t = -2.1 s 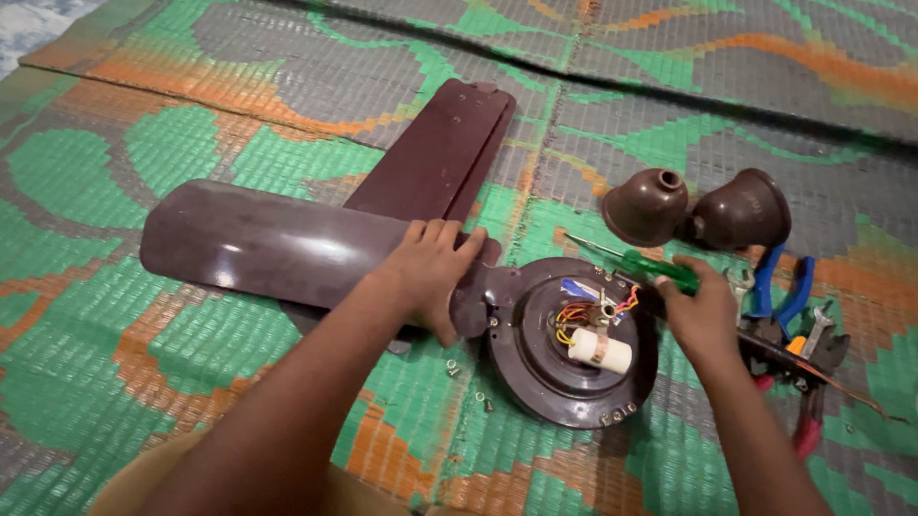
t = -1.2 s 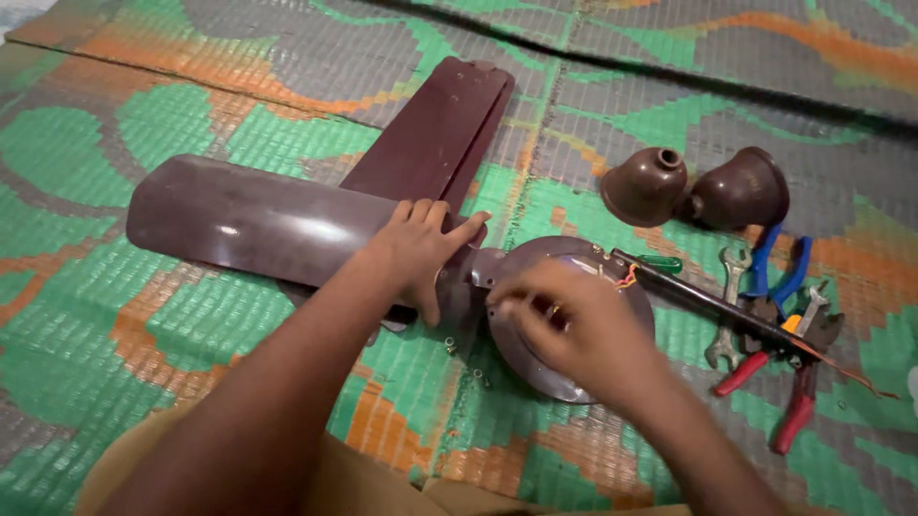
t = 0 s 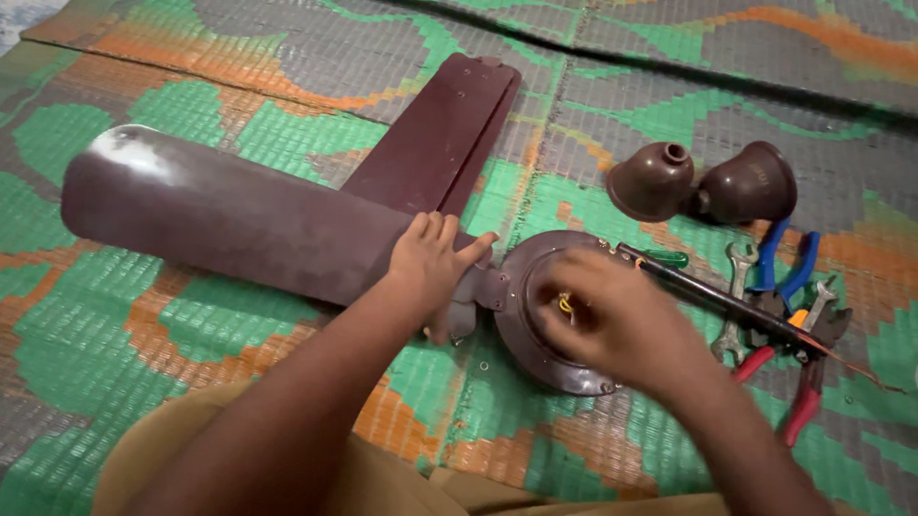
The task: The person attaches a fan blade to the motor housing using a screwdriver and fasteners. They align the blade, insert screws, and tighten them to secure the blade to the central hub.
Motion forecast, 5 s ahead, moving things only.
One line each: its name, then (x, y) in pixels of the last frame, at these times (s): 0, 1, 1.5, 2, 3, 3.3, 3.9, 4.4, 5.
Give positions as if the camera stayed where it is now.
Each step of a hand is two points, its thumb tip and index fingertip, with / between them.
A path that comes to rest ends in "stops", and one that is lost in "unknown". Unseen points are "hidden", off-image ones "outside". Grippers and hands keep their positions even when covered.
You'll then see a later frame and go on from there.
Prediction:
glossy brown fan blade: (273, 226) (262, 245) (270, 249) (277, 249) (280, 252) (284, 254) (284, 255) (279, 251) (281, 245)
small metal washer: (483, 365) (483, 365) (483, 365) (483, 365) (483, 365) (483, 365) hidden hidden (501, 302)
small metal screw: hidden (566, 276) (563, 282) (556, 287) hidden hidden hidden hidden (482, 379)
right hand: (548, 321)/(544, 299) (566, 287)/(566, 269) (564, 291)/(561, 272) (560, 296)/(557, 275) (513, 312)/(503, 295) (505, 350)/(491, 328) (513, 359)/(496, 349) (501, 353)/(487, 340) (518, 306)/(512, 298)

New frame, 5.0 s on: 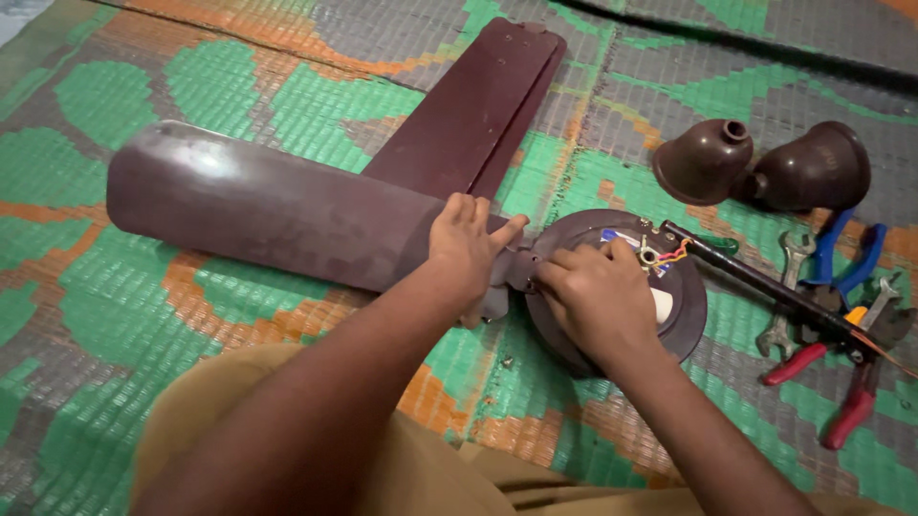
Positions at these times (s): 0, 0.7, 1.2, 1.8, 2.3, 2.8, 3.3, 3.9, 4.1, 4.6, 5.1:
right hand: (547, 289)/(542, 280) (545, 294)/(536, 283) (555, 298)/(532, 280) (556, 299)/(533, 285) (559, 301)/(535, 287) (542, 302)/(531, 284) (515, 366)/(508, 358) (542, 289)/(530, 269) stops

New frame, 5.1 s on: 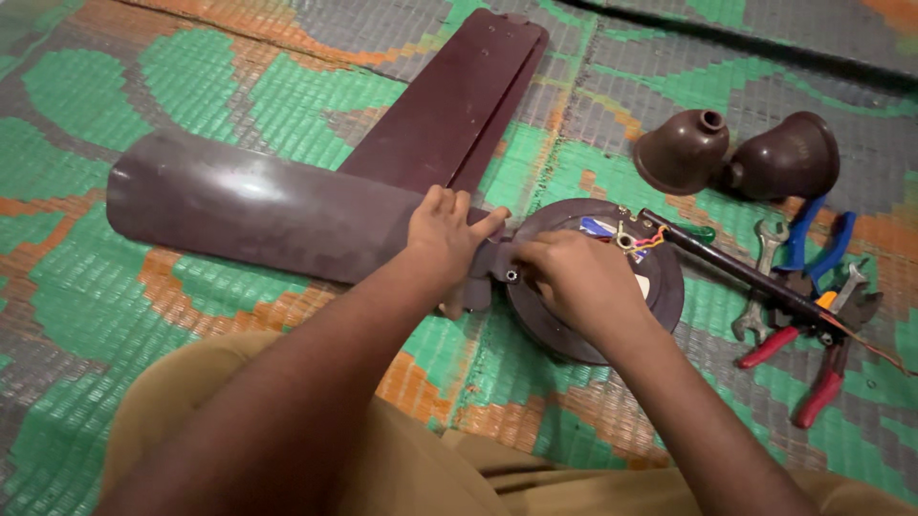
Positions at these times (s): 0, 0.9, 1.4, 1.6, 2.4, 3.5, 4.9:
right hand: (528, 275)/(511, 256) (528, 278)/(514, 270) (513, 275)/(518, 266) (529, 268)/(509, 251) (517, 273)/(512, 256) (501, 275)/(520, 257) (518, 260)/(510, 241)

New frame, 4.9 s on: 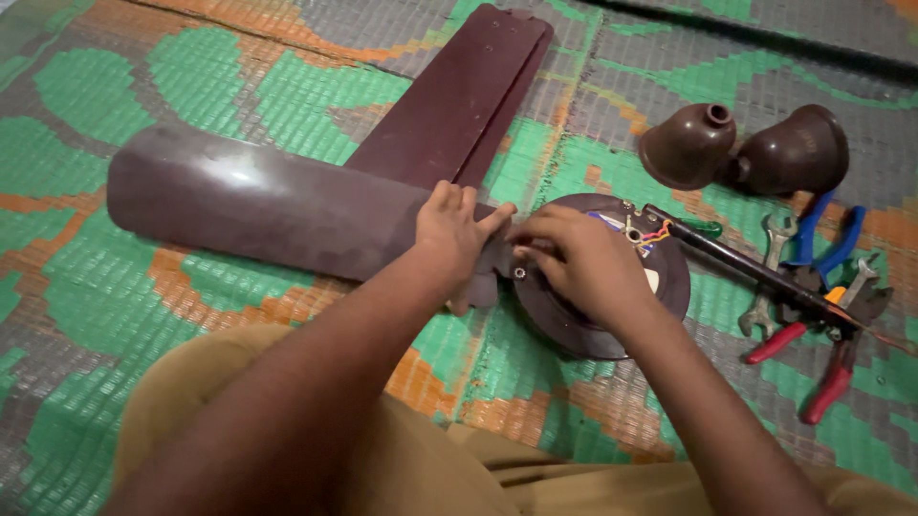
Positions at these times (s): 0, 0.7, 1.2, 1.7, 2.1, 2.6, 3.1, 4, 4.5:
small metal screw: (516, 248) hidden hidden (514, 261) (519, 256) (516, 269) (521, 255) (521, 269) (519, 263)
right hand: (521, 259)/(513, 240) (517, 272)/(518, 261) (516, 273)/(514, 260) (518, 268)/(512, 255) (524, 267)/(518, 248) (527, 280)/(522, 262) (528, 265)/(520, 245) (526, 278)/(522, 265) (526, 271)/(520, 252)

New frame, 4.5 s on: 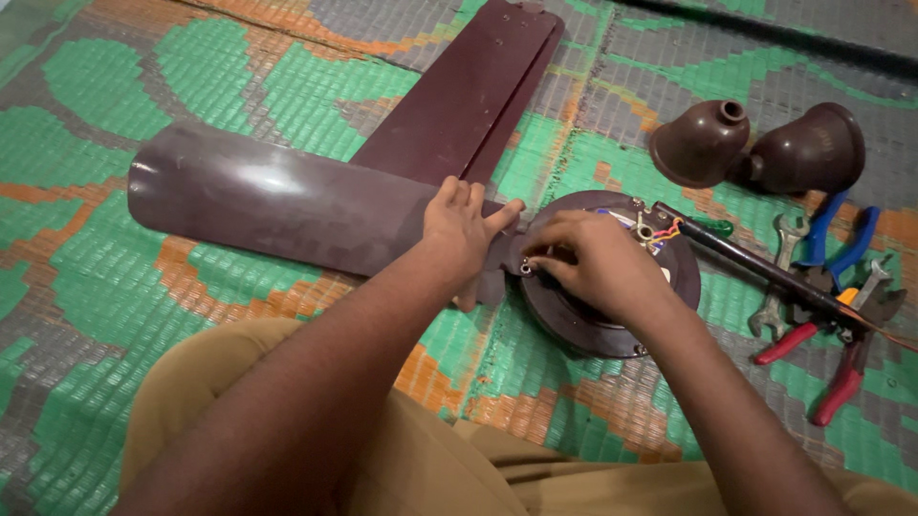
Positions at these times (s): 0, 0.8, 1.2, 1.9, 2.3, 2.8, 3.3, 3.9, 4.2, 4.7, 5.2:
right hand: (532, 268)/(526, 249) (533, 267)/(527, 248) (534, 268)/(528, 249) (533, 268)/(528, 250) (534, 273)/(527, 257) (525, 279)/(528, 264) (532, 278)/(529, 267) (521, 262)/(522, 251) (538, 278)/(524, 268) (535, 274)/(528, 266) (524, 275)/(539, 264)

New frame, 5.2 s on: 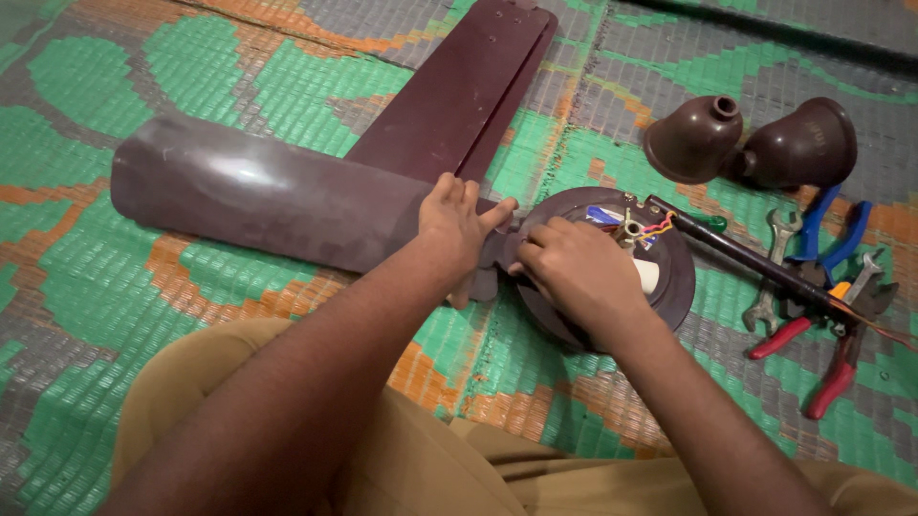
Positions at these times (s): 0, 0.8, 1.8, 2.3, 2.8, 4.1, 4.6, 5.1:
glossy brown fan blade: (303, 201) (303, 202) (304, 204) (305, 203) (306, 202) (318, 219) (322, 230) (321, 226)
left hand: (440, 307)/(509, 200) (436, 302)/(508, 199) (437, 304)/(509, 199) (438, 307)/(509, 198) (436, 303)/(509, 199) (448, 317)/(511, 199) (433, 212)/(402, 182) (268, 196)/(239, 213)
right hand: (517, 273)/(532, 262) (524, 277)/(521, 263) (518, 273)/(521, 256) (514, 277)/(522, 258) (508, 266)/(523, 245) (522, 266)/(518, 246) (519, 251)/(522, 233) (515, 251)/(521, 232)

